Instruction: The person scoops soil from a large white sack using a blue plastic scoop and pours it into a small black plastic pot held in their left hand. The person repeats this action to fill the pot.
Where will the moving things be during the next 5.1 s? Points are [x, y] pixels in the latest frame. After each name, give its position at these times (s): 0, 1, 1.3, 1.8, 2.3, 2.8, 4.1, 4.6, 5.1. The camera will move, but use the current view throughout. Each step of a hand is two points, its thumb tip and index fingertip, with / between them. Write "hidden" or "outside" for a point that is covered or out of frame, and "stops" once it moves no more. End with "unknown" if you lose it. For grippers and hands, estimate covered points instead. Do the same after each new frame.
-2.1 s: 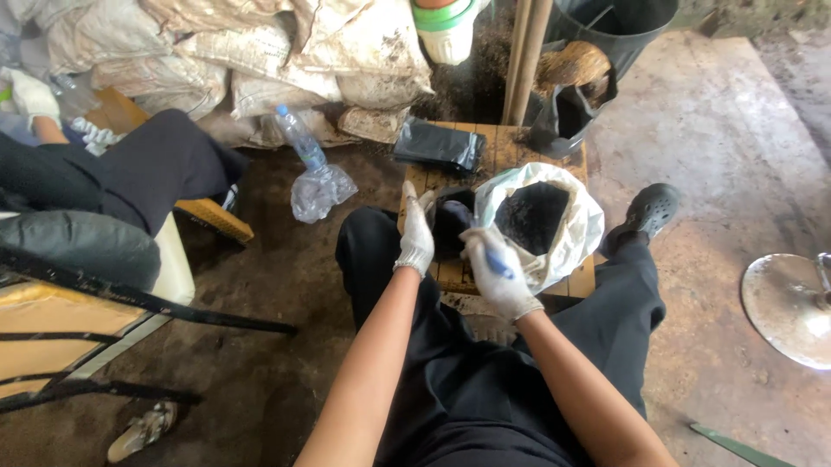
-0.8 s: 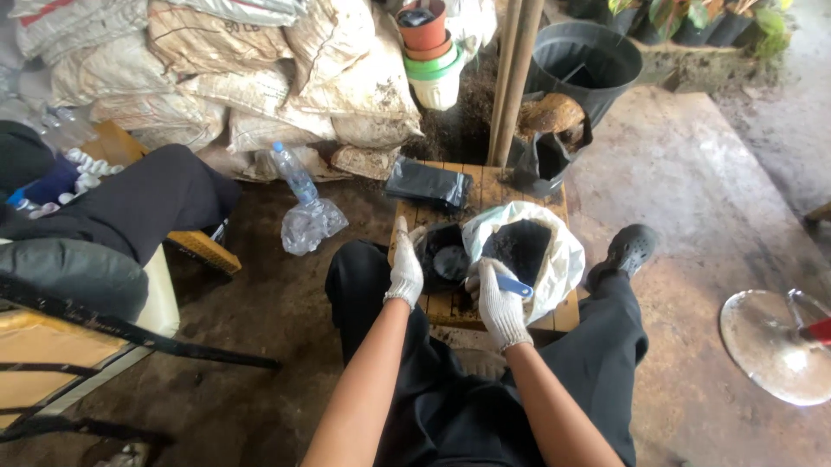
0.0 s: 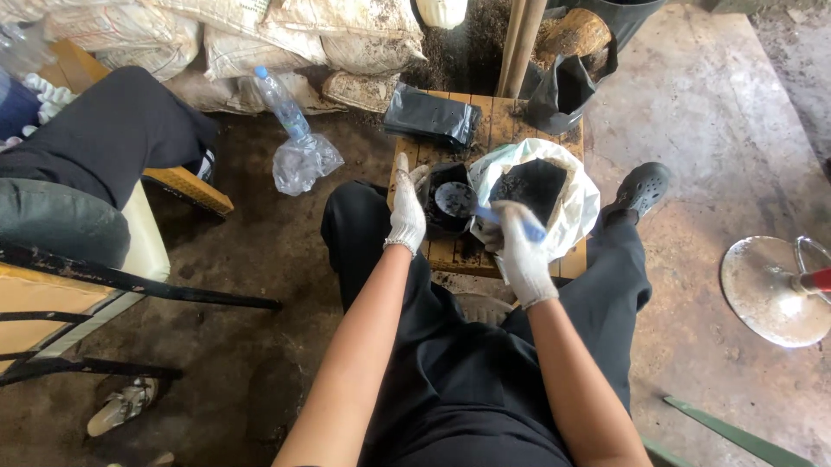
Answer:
blue plastic scoop: [488, 214] [491, 199] [479, 208] [477, 224] [470, 222] [471, 220] [465, 220] [473, 206] [489, 231]
left hand: [391, 208]/[411, 179] [387, 199]/[410, 175] [383, 192]/[404, 169] [388, 207]/[409, 180] [389, 201]/[409, 176] [390, 203]/[410, 180] [394, 170]/[406, 156] [388, 170]/[405, 156] [382, 192]/[394, 170]
right hand: [498, 202]/[492, 200] [520, 196]/[497, 194] [510, 203]/[491, 197] [478, 225]/[482, 216] [468, 224]/[465, 215] [468, 228]/[462, 216] [467, 207]/[451, 221] [487, 177]/[457, 203] [494, 204]/[475, 234]

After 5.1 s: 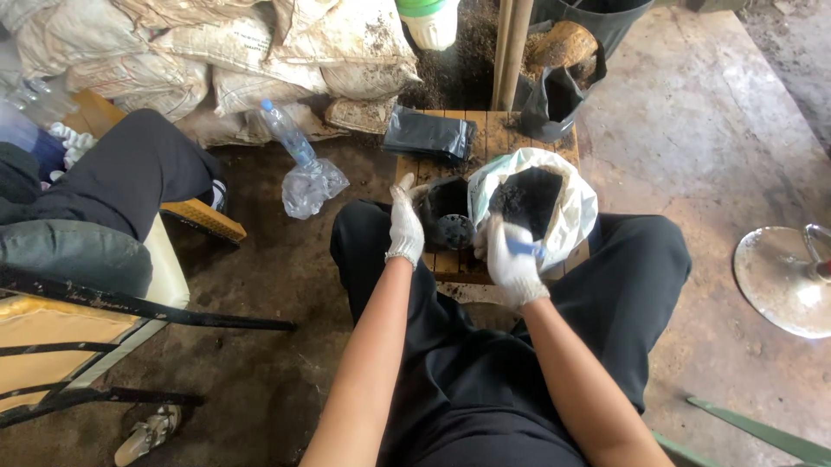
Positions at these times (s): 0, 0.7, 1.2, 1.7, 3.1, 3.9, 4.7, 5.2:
blue plastic scoop: [486, 239] [541, 230] [542, 229] [550, 230] [541, 228] [466, 216] [477, 214] [470, 223]
left hand: [384, 210]/[394, 188] [386, 204]/[392, 198] [406, 186]/[396, 181] [408, 190]/[401, 182] [409, 188]/[408, 179] [390, 194]/[401, 187] [400, 184]/[412, 173] [387, 192]/[392, 182]
right hand: [488, 213]/[472, 243] [543, 218]/[532, 212] [554, 215]/[531, 222] [558, 212]/[541, 218] [559, 217]/[538, 214] [457, 219]/[440, 210] [469, 209]/[456, 212] [464, 223]/[461, 226]

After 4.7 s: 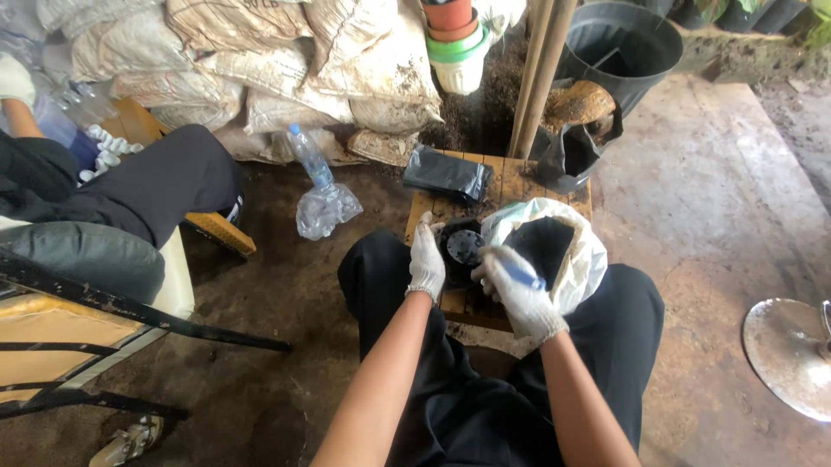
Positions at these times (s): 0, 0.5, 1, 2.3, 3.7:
blue plastic scoop: [493, 261] [486, 269] [487, 284] [484, 266] [494, 269]
left hand: [420, 220]/[432, 210] [405, 225]/[410, 216] [423, 225]/[428, 216] [424, 219]/[431, 211] [407, 228]/[420, 221]
right hand: [487, 255]/[473, 255] [480, 268]/[477, 270] [486, 289]/[482, 287] [476, 274]/[470, 262] [491, 256]/[479, 268]

